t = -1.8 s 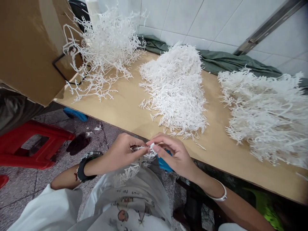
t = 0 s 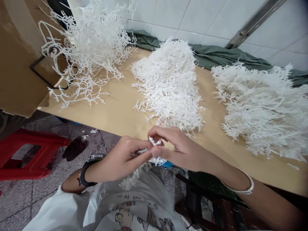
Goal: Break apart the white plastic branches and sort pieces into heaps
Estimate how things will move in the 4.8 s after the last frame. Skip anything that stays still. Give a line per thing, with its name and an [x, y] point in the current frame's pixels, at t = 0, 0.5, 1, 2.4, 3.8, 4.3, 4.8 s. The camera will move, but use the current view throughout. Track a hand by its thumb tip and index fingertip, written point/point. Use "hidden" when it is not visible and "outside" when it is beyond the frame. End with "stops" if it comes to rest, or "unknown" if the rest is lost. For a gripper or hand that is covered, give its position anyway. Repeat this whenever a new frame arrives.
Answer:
white plastic branch: [148, 159] [152, 168] [137, 174] [161, 164] [166, 171] [164, 185] [144, 186]
left hand: [155, 152]/[146, 162] [157, 152]/[140, 167] [140, 151]/[127, 170] [162, 153]/[159, 170] [170, 151]/[167, 175] [159, 137]/[157, 160] [135, 142]/[139, 167]
right hand: [150, 148]/[154, 148] [164, 128]/[180, 155] [183, 100]/[178, 115] [172, 130]/[169, 156] [189, 110]/[200, 144] [172, 85]/[183, 126] unknown

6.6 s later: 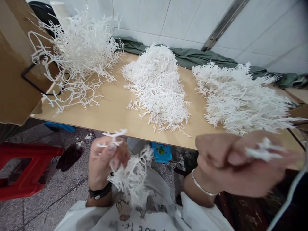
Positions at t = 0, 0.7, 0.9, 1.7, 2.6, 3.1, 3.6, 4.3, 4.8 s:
white plastic branch: [131, 170] [118, 162] [123, 158] [117, 153] [122, 154] [137, 150] [129, 141] [160, 151] [156, 144]
small white plastic sprig: hidden hidden hidden hidden hidden [161, 144] [207, 84] hidden hidden
left hand: [110, 139]/[112, 163] [98, 132]/[110, 116] [112, 136]/[112, 115] [110, 147]/[111, 147] [124, 141]/[121, 151] unknown

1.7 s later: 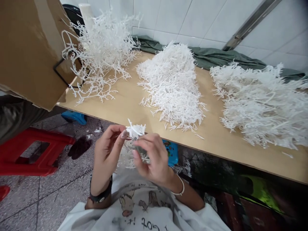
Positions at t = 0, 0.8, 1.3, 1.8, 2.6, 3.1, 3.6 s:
white plastic branch: [132, 140] [136, 143] [152, 139] [146, 130] [175, 142] [172, 135] [160, 133]
small white plastic sprig: hidden hidden [177, 135] [233, 79] hidden hidden hidden
left hand: [127, 134]/[127, 134] [138, 131]/[134, 140] unknown
right hand: [134, 150]/[133, 144] [135, 140]/[146, 148] [190, 125]/[179, 145] [257, 70]/[249, 90] [179, 127]/[183, 130] [181, 131]/[184, 149] unknown

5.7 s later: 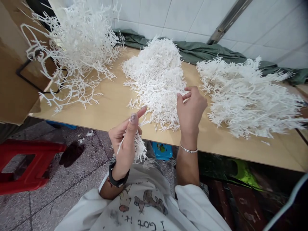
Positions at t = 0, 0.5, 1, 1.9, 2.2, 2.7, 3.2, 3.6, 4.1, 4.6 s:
white plastic branch: [138, 148] [133, 152] [127, 156] [146, 161] [148, 158] [141, 150] [146, 146] [146, 153] [167, 161] [156, 162]
left hand: [133, 116]/[146, 116] [140, 122]/[150, 121] [141, 133]/[139, 117] [156, 135]/[163, 141] [144, 130]/[163, 130] [128, 132]/[140, 117] [156, 150]/[149, 147] [145, 135]/[145, 132] [168, 157]/[157, 164] [156, 156]/[148, 163]
right hand: [179, 96]/[182, 90] [139, 132]/[146, 147] [190, 100]/[189, 95] [178, 138]/[163, 140] [175, 142]/[167, 138] [136, 154]/[141, 147] [159, 137]/[152, 140] [147, 144]/[160, 153] [164, 141]/[166, 156] [217, 140]/[227, 154]

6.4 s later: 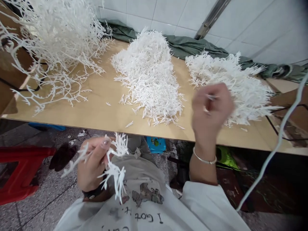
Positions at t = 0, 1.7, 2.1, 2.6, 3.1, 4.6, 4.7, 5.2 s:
white plastic branch: hidden [106, 158] [110, 140] [104, 139] [100, 143] [108, 137] [108, 136] [110, 138]
heap of small white plastic pieces: [149, 76] [149, 76] [149, 76] [149, 76] [149, 81] [146, 80] [146, 80] [146, 82]
right hand: [203, 89]/[203, 98] [247, 82]/[237, 85] [144, 108]/[142, 96] [147, 99]/[143, 92] [183, 86]/[170, 87] [174, 98]/[168, 91] [175, 108]/[169, 98] [177, 86]/[174, 82]

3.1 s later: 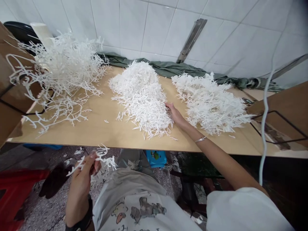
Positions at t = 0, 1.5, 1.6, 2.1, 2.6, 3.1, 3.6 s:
white plastic branch: [99, 159] [107, 153] [107, 152] [109, 154] [106, 155] [109, 158] [103, 163]
left hand: [96, 152]/[94, 168] [104, 146]/[104, 161] [103, 145]/[103, 162] [105, 146]/[103, 162] [102, 147]/[101, 163] [107, 150]/[106, 166] [100, 154]/[99, 172]
right hand: [171, 103]/[162, 103] [165, 113]/[160, 107] [167, 122]/[161, 113] [166, 104]/[164, 99] [171, 119]/[165, 111] [165, 107]/[167, 104] [101, 143]/[97, 128]

